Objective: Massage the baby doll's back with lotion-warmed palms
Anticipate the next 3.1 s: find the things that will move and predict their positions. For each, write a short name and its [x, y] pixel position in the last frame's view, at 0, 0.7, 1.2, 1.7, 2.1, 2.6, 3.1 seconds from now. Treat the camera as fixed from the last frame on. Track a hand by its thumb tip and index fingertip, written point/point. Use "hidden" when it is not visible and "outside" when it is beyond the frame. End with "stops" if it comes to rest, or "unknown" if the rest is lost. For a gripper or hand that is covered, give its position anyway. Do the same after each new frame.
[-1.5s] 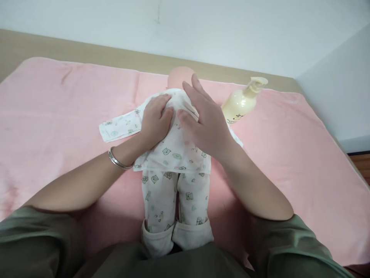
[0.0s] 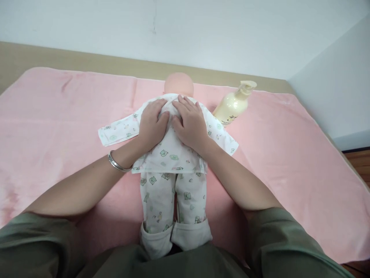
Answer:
left hand: [166, 112]/[171, 103] [164, 111]/[170, 102] [177, 80]/[181, 90] [221, 56]/[243, 63] [183, 54]/[200, 65] [100, 27]/[140, 47] [111, 20]/[153, 41]
right hand: [175, 116]/[170, 102] [172, 118]/[169, 102] [231, 92]/[224, 60] [235, 70]/[225, 78] [231, 80]/[225, 90] [233, 79]/[226, 88] [232, 84]/[224, 84]

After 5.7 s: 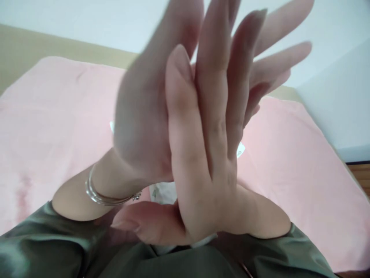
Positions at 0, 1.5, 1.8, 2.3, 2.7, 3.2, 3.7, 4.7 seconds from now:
baby doll in white patterned pajamas: [165, 192] [165, 192] [165, 192] [180, 154] stops

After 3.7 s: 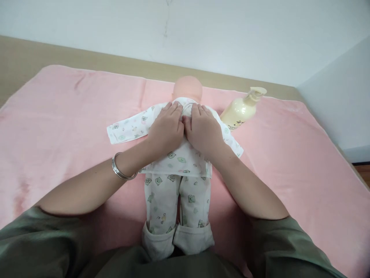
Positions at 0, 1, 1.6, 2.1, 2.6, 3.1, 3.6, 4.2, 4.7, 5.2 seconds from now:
left hand: [180, 119]/[180, 106] [181, 115]/[180, 109] [177, 110]/[179, 104] [178, 112]/[179, 104] [177, 112]/[179, 103] [181, 121]/[180, 105] [178, 113]/[180, 103] [171, 109]/[176, 103] [172, 111]/[177, 103] [176, 113]/[178, 103]
right hand: [185, 116]/[193, 104] [188, 114]/[188, 112] [181, 124]/[183, 107] [186, 117]/[188, 101] [186, 116]/[187, 100] [186, 117]/[187, 99] [184, 120]/[184, 103] [181, 126]/[179, 109] [181, 123]/[181, 103] [181, 124]/[189, 107]

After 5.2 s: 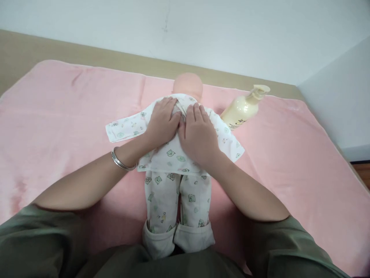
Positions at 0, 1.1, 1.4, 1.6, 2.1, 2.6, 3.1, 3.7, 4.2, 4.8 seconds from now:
left hand: [176, 111]/[179, 100] [184, 120]/[183, 104] [175, 111]/[179, 99] [175, 111]/[179, 100] [175, 112]/[179, 100] [176, 112]/[179, 101] [174, 111]/[179, 102] [174, 112]/[179, 102] [176, 111]/[177, 102] [233, 55]/[257, 77]
right hand: [182, 122]/[189, 105] [189, 111]/[194, 95] [181, 123]/[186, 105] [183, 118]/[183, 101] [185, 115]/[188, 97] [188, 114]/[187, 94] [186, 116]/[183, 98] [193, 108]/[186, 92] [212, 95]/[204, 76] [270, 62]/[284, 39]

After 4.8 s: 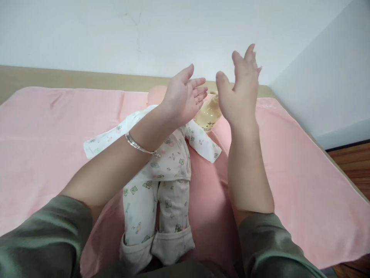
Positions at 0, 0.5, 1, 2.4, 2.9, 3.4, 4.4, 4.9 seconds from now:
pale yellow lotion pump bottle: [209, 113] [202, 119] [207, 118] stops
left hand: [187, 69]/[213, 84] [185, 78]/[206, 85] [155, 79]/[176, 90] [84, 151]/[97, 149] unknown
right hand: [218, 72]/[226, 53] [210, 81]/[203, 96] [208, 86]/[207, 93] [198, 158]/[202, 152] stops

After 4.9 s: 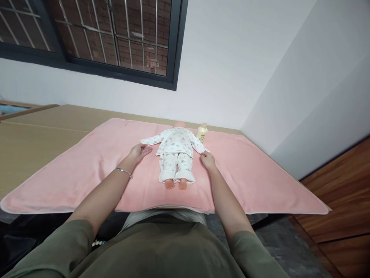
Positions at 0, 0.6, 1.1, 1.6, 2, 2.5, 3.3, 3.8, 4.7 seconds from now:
left hand: [145, 140]/[147, 142] [168, 127]/[167, 128] [194, 116]/[198, 117] [195, 118]/[201, 117] stops
right hand: [197, 153]/[199, 152] [201, 132]/[202, 133] [202, 113]/[203, 117] [200, 120]/[198, 124] [202, 119]/[200, 123] [203, 121]/[199, 122] stops

